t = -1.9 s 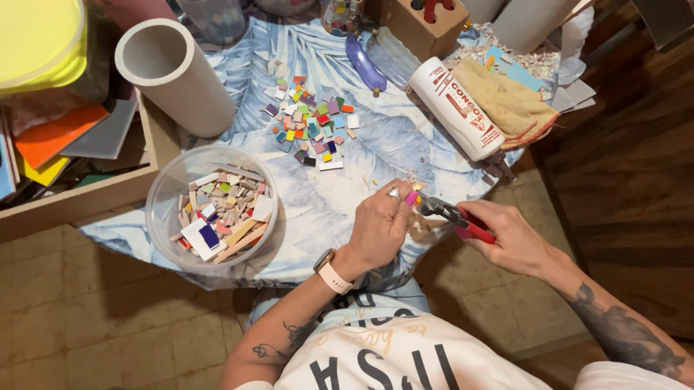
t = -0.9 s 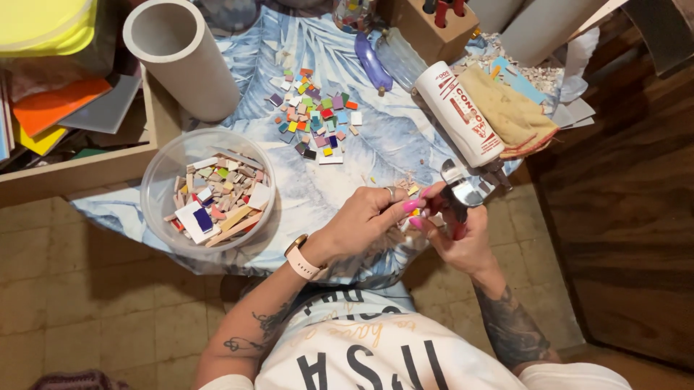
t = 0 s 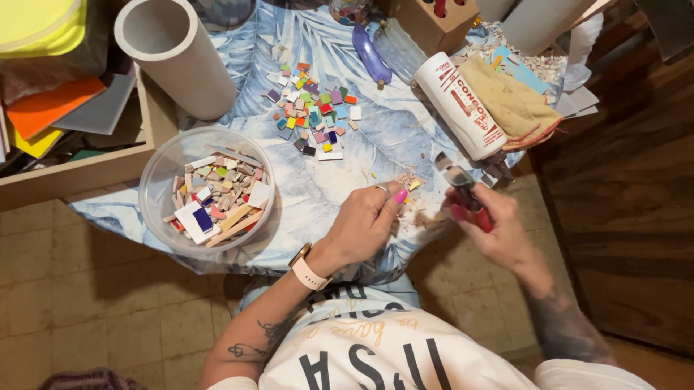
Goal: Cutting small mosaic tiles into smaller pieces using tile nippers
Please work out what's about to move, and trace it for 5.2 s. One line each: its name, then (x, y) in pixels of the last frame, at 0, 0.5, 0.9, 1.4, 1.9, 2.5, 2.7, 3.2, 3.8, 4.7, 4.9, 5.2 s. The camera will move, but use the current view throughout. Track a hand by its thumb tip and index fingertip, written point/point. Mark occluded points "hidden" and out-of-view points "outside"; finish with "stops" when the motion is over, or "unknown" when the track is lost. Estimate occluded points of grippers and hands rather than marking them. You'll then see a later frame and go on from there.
red-handled tile nippers: (464, 192) (452, 213) (452, 213) (452, 215) (453, 217) (454, 218) (453, 219) (453, 219) (481, 160) (471, 128) (470, 131) (476, 132)
small yellow tile piece: hidden hidden hidden (412, 207) (412, 208) (413, 209) (413, 209) (411, 207) hidden hidden hidden (323, 68)
left hand: (402, 194)/(398, 215) (405, 196)/(397, 216) (404, 197)/(400, 215) (408, 199)/(403, 218) (408, 201)/(403, 219) (412, 202)/(408, 217) (411, 202)/(407, 218) (409, 200)/(403, 219) (305, 160)/(302, 154) (319, 59)/(315, 61) (308, 41)/(309, 41) (218, 135)/(211, 115)
right hand: (449, 210)/(450, 196) (473, 234)/(454, 210) (469, 235)/(452, 211) (472, 237)/(460, 222) (475, 236)/(465, 226) (471, 238)/(451, 214) (469, 240)/(452, 221) (462, 239)/(450, 222) (453, 183)/(445, 169) (445, 155)/(441, 143) stops

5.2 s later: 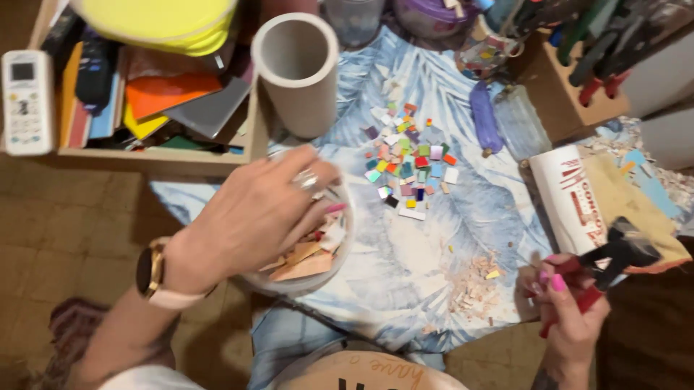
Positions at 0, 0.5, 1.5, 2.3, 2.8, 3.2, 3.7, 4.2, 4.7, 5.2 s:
red-handled tile nippers: (602, 268) (534, 304) (533, 291) (586, 290) (566, 322) (571, 325) (535, 323) (523, 322) stops
lime green tile piece: (299, 201) (299, 201) hidden (430, 277) (484, 317) (491, 317) (486, 296) (482, 302) (481, 309) (480, 308)
left hand: (331, 205)/(330, 183) (220, 229)/(207, 230) (275, 198)/(281, 212) (421, 294)/(413, 303) (483, 320)/(474, 321) (494, 319)/(482, 345) (489, 298)/(473, 316) (485, 304)/(470, 320) (489, 312)/(474, 330) (485, 311)/(472, 329)
right hand: (553, 279)/(552, 261) (527, 285)/(536, 273) (528, 286)/(538, 267) (496, 302)/(517, 284) (492, 333)/(521, 324) (489, 332)/(516, 318) (545, 349)/(544, 315) (535, 351)/(527, 313) (536, 353)/(523, 316) (533, 350)/(523, 323)

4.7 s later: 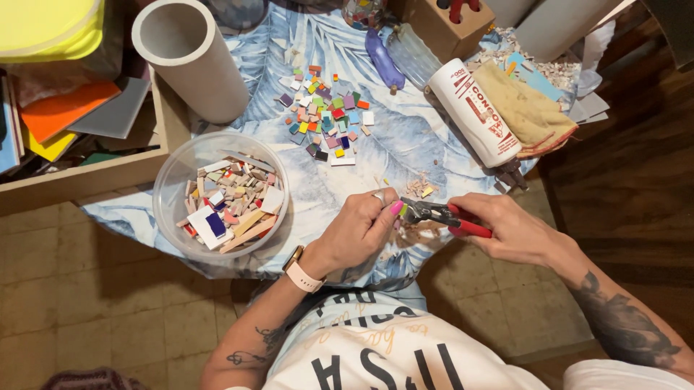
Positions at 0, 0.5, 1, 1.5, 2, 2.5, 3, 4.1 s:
red-handled tile nippers: (445, 217) (445, 217) (447, 216) (443, 217) (445, 216) (443, 218) (445, 221) (446, 200)
lime green tile piece: (403, 210) (404, 212) (406, 211) (403, 213) (404, 211) (404, 213) (406, 213) (411, 235)
left hand: (399, 203)/(396, 224) (399, 205)/(396, 225) (401, 206)/(396, 226) (398, 206)/(394, 227) (398, 204)/(396, 226) (397, 205)/(394, 224) (399, 207)/(397, 226) (413, 224)/(406, 241)
right hand: (464, 236)/(447, 211) (462, 236)/(449, 217) (467, 237)/(454, 216) (460, 239)/(450, 218) (464, 237)/(453, 221) (464, 239)/(449, 219) (466, 237)/(462, 230) (408, 237)/(418, 214)

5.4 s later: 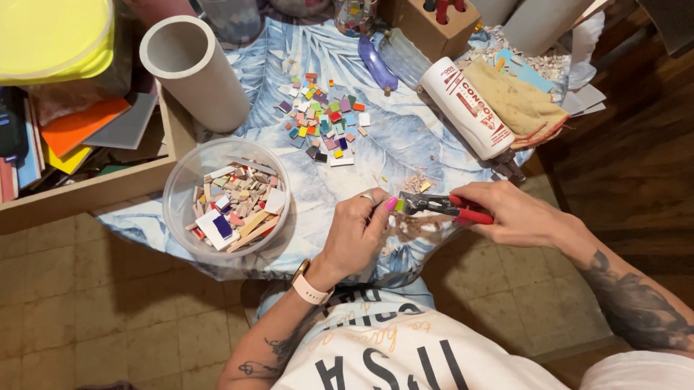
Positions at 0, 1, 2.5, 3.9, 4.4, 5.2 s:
red-handled tile nippers: (445, 207) (445, 209) (449, 209) (448, 212) (444, 214) (461, 194)
right hand: (470, 227)/(449, 203) (471, 230)/(459, 217) (476, 230)/(464, 217) (463, 233)/(447, 206) (462, 235)/(451, 216) (464, 219)/(457, 199)

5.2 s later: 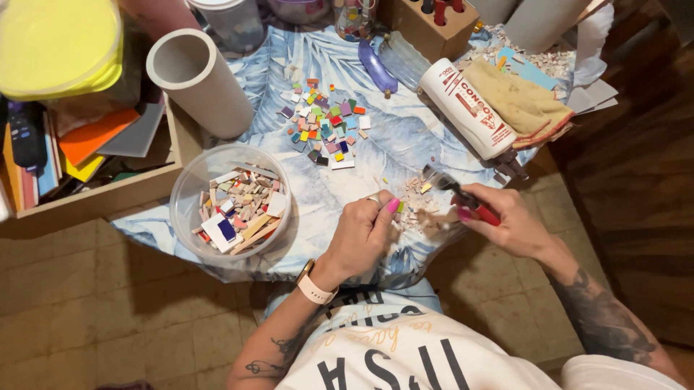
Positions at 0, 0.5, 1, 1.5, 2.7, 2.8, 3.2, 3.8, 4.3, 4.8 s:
red-handled tile nippers: (460, 195) (455, 196) (441, 207) (442, 206) (451, 194) (447, 196) (438, 197) (451, 197) (446, 211) (441, 212)
lime green tile piece: (400, 207) (394, 200) (402, 213) (409, 228) (399, 210) (401, 207) (404, 205) (398, 204) stops
left hand: (395, 203)/(398, 222) (397, 212)/(394, 215) (416, 233)/(400, 249) (407, 214)/(407, 232) (389, 208)/(400, 198) (393, 205)/(400, 197) (397, 202)/(399, 197) (394, 199)/(395, 196) stops
right hand: (463, 220)/(456, 200) (459, 220)/(450, 197) (416, 239)/(418, 202) (410, 228)/(419, 202) (435, 221)/(438, 196) (432, 227)/(434, 203) (402, 212)/(420, 193) (457, 216)/(452, 192) (460, 230)/(447, 204) (455, 233)/(442, 208)

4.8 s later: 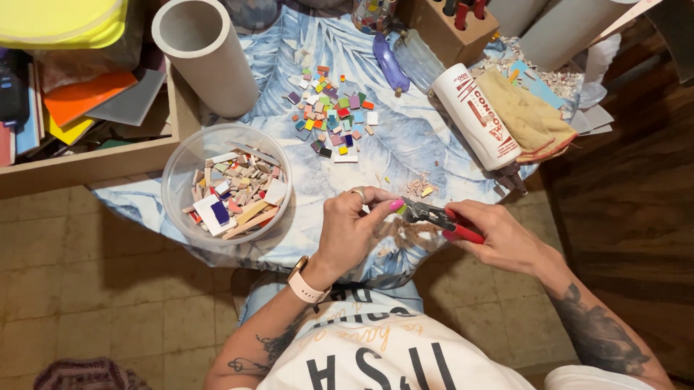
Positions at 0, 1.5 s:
right hand: (452, 240)/(442, 214) (460, 244)/(453, 232)

